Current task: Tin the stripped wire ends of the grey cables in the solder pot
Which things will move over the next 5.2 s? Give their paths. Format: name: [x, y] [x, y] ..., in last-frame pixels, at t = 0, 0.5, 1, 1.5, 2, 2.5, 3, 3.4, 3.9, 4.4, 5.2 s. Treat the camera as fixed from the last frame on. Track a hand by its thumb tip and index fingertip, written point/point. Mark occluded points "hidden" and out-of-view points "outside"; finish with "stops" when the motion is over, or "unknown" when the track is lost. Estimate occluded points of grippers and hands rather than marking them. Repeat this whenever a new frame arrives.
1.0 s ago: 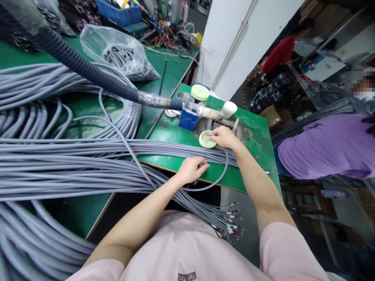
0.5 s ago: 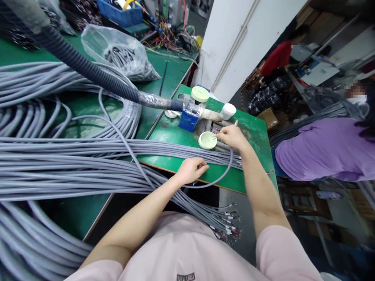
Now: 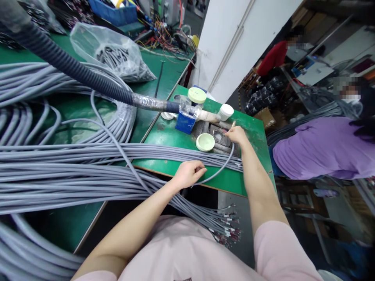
grey cable with stripped wire ends: [230, 156] [230, 157] [225, 192] [221, 196] [218, 201] [221, 212] [219, 223] [219, 220] [215, 215] [215, 208] [215, 201]
left hand: [205, 169]/[204, 172] [205, 169]/[203, 172] [212, 173]/[209, 167] [211, 174]/[207, 174] [220, 188]/[225, 185] [227, 203]/[226, 201] [227, 218]/[227, 215] [223, 210]/[224, 207] [219, 203]/[221, 201] [216, 195]/[215, 190] [222, 192]/[217, 190]
right hand: [226, 134]/[227, 137] [226, 135]/[226, 138] [216, 165]/[219, 174] [230, 179]/[225, 180] [217, 192]/[212, 188] [231, 195]/[225, 185] [247, 180]/[247, 183] [223, 189]/[220, 188] [237, 178]/[234, 180] [220, 186]/[215, 184] [255, 246]/[237, 239]

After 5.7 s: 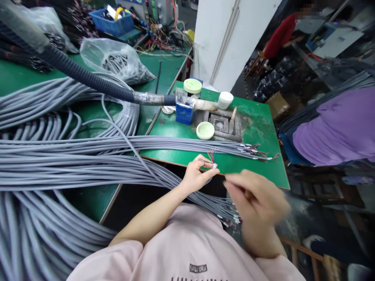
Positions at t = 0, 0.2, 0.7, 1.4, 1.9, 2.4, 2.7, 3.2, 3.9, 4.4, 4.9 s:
grey cable with stripped wire ends: [210, 179] [214, 174] [214, 173] [214, 172] [216, 172] [213, 178] [231, 173] [252, 140] [234, 131] [228, 131] [239, 125]
left hand: [219, 170]/[214, 170] [221, 169]/[215, 171] [220, 170]/[214, 171] [219, 167]/[215, 171] [222, 169]/[215, 171] [212, 156]/[212, 155] [214, 160]/[216, 152] [229, 215]/[235, 211] [217, 178]/[218, 178] stops

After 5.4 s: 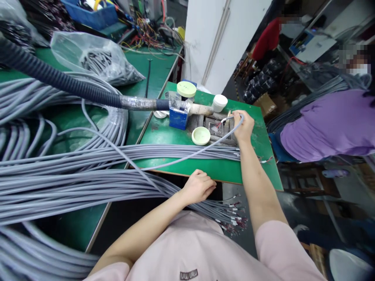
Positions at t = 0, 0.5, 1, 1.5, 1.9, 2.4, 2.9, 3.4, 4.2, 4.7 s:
grey cable with stripped wire ends: [237, 126] [233, 126] [244, 124] [214, 196] [221, 211] [220, 214] [217, 209] [216, 207] [214, 202] [215, 201]
left hand: [216, 187]/[215, 186] [215, 187]/[215, 186] [217, 191]/[217, 190] [213, 175]/[214, 196] [220, 186]/[213, 201] [220, 189]/[212, 198] [212, 188]/[210, 194] [212, 187]/[213, 193] [211, 184]/[206, 196] [205, 178]/[200, 180]
right hand: [236, 112]/[231, 114] [231, 113]/[228, 115] [237, 112]/[232, 111] [221, 202]/[212, 204] [227, 225]/[214, 226] [230, 217]/[219, 216] [213, 213]/[208, 213] [216, 211]/[208, 211] [214, 205]/[206, 208] [215, 202]/[207, 205]

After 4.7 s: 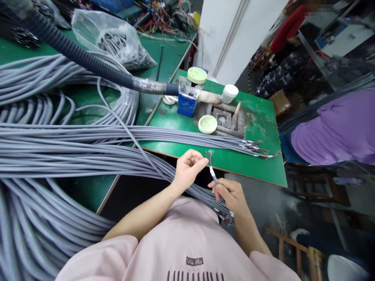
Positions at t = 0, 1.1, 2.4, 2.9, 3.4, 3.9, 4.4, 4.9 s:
grey cable with stripped wire ends: [216, 183] [215, 181] [238, 152] [242, 147] [237, 142] [235, 141] [237, 139] [243, 147]
left hand: [208, 159]/[203, 162] [207, 155]/[205, 157] [206, 145]/[203, 147] [205, 149]/[204, 152] stops
right hand: [215, 185]/[207, 187] [214, 183]/[206, 184] [229, 128]/[231, 132] [232, 119]/[237, 123] [227, 119]/[229, 122] [226, 119]/[227, 121] [226, 117]/[229, 119] [232, 124]/[235, 129]

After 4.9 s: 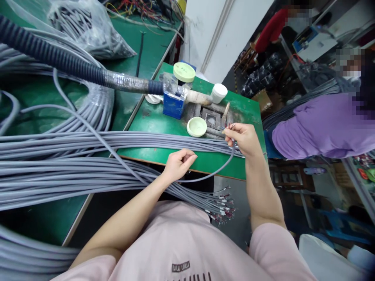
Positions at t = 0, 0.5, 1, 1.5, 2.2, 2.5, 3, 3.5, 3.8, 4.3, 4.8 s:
grey cable with stripped wire ends: [233, 153] [223, 194] [217, 200] [208, 200] [206, 199] [208, 198] [212, 198] [226, 201] [219, 198] hidden hidden
left hand: [195, 156]/[194, 158] [157, 170]/[179, 190] [151, 184]/[183, 191] [174, 188]/[179, 190] [173, 171]/[181, 183] [197, 188]/[197, 185] [210, 184]/[208, 179] [208, 179]/[205, 176] [198, 158]/[197, 154] [204, 158]/[201, 152] [224, 165]/[217, 163]
right hand: [222, 130]/[225, 135] [229, 171]/[231, 172] [221, 188]/[223, 188] [213, 190]/[213, 189] [208, 187]/[207, 179] [208, 185]/[208, 166] [213, 182]/[207, 158] [235, 188]/[228, 168] [248, 197]/[252, 191] [211, 189]/[206, 182] [238, 166]/[233, 162]

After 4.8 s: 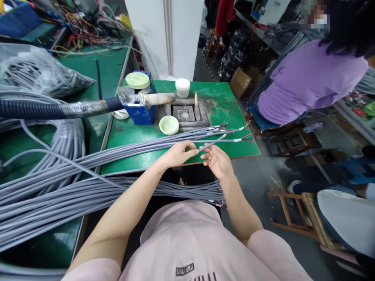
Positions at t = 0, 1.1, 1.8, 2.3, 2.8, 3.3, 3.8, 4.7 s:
grey cable with stripped wire ends: [205, 147] [197, 186] [196, 185] [196, 184] [193, 188] [190, 196] [191, 194] [192, 192]
left hand: [199, 151]/[195, 151] [191, 157]/[191, 156] [190, 157]/[189, 161] [189, 162]/[190, 162] [186, 158]/[184, 161] [179, 173]/[181, 171] [179, 173]/[180, 173] [177, 172]/[176, 174]
right hand: [211, 146]/[208, 145] [194, 175]/[189, 179] [195, 174]/[188, 179] [194, 175]/[188, 180] [190, 179]/[185, 185] [186, 188]/[181, 198] [189, 185]/[183, 195] [188, 182]/[183, 193]

